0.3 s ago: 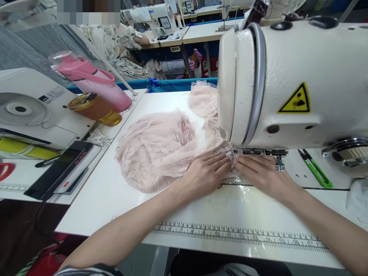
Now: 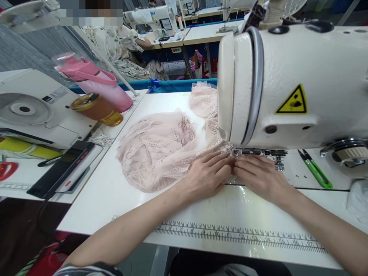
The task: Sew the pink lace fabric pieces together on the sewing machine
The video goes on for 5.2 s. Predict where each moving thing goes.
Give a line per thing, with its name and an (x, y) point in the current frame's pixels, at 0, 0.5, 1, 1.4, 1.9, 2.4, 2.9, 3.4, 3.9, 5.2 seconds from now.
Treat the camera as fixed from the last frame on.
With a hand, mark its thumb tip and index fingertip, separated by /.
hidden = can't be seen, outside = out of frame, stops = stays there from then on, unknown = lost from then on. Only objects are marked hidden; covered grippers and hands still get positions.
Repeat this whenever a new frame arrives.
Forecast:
pink lace fabric piece: (210, 153) (213, 150) (214, 148) (216, 147) (218, 145) stops
left hand: (228, 174)/(232, 169) (226, 174)/(234, 161) (228, 174)/(233, 160) (230, 177)/(235, 159) (229, 174)/(235, 157) (223, 171)/(231, 160) (228, 173)/(235, 160) (228, 173)/(235, 160) (228, 172)/(235, 160) (232, 170)/(236, 157)
right hand: (242, 171)/(232, 171) (241, 176)/(230, 177) (242, 172)/(234, 173) (247, 167)/(238, 168) (246, 164)/(238, 161) (247, 169)/(233, 167) (241, 170)/(232, 171) (241, 171)/(233, 173) (242, 171)/(233, 175) (254, 163)/(240, 166)

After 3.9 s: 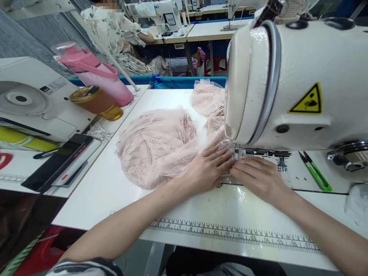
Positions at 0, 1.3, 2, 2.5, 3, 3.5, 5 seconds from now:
left hand: (229, 171)/(236, 160) (233, 170)/(237, 157) (227, 172)/(235, 163) (226, 169)/(233, 158) (229, 170)/(234, 157) (231, 171)/(234, 158) (175, 170)/(179, 160)
right hand: (243, 171)/(234, 175) (255, 163)/(241, 166) (242, 174)/(236, 167) (240, 172)/(236, 161) (241, 170)/(237, 158) (241, 171)/(236, 161) (247, 168)/(244, 158)

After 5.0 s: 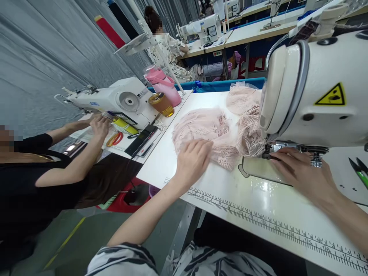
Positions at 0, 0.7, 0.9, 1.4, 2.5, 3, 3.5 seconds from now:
pink lace fabric piece: (216, 150) (202, 174) (243, 197) (248, 189) (244, 167) (246, 162) (246, 161)
left hand: (211, 152)/(215, 146) (206, 126)/(210, 139) (282, 176)/(276, 173) (262, 220)/(256, 217) (259, 171)/(268, 159) (258, 162)/(266, 153) (258, 162)/(266, 153)

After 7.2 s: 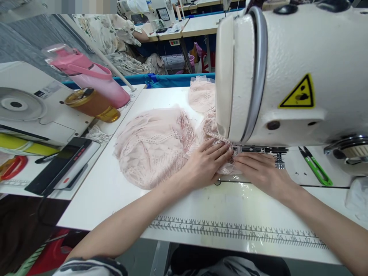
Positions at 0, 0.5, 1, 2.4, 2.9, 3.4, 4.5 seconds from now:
pink lace fabric piece: (215, 148) (216, 147) (214, 145) (213, 143) stops
left hand: (222, 167)/(231, 153) (228, 168)/(234, 155) (226, 170)/(234, 161) (221, 172)/(229, 157) (228, 174)/(230, 157) (230, 175)/(233, 158) (223, 166)/(229, 158)
right hand: (244, 168)/(232, 168) (245, 166)/(237, 161) (247, 164)/(236, 161) (239, 168)/(229, 173) (246, 167)/(234, 168) (246, 165)/(235, 161) (247, 166)/(234, 164)

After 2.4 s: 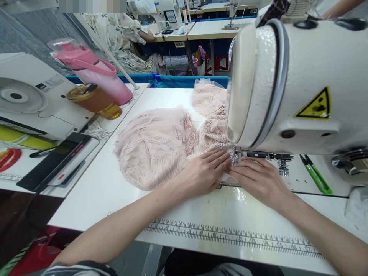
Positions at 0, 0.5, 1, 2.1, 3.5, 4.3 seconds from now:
left hand: (223, 175)/(231, 161) (230, 178)/(232, 161) (232, 179)/(235, 162) (225, 169)/(231, 161) (228, 188)/(236, 163) (229, 186)/(238, 165)
right hand: (241, 173)/(231, 177) (248, 172)/(236, 172) (249, 170)/(238, 165) (249, 170)/(236, 168) (241, 187)/(234, 188) (240, 185)/(235, 187)

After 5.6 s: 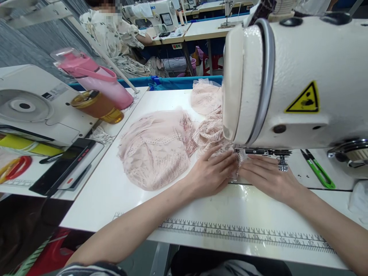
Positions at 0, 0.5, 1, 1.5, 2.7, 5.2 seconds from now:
pink lace fabric piece: (214, 142) (213, 139) (213, 139) (214, 137) (212, 135) (222, 132)
left hand: (231, 175)/(240, 163) (229, 171)/(234, 162) (230, 172)/(234, 159) (233, 173)/(236, 158) (232, 169)/(234, 157) (176, 163)/(170, 159)
right hand: (249, 173)/(239, 173) (243, 173)/(233, 172) (253, 166)/(237, 166) (252, 161)/(242, 159) (241, 172)/(237, 164) (250, 168)/(248, 155)

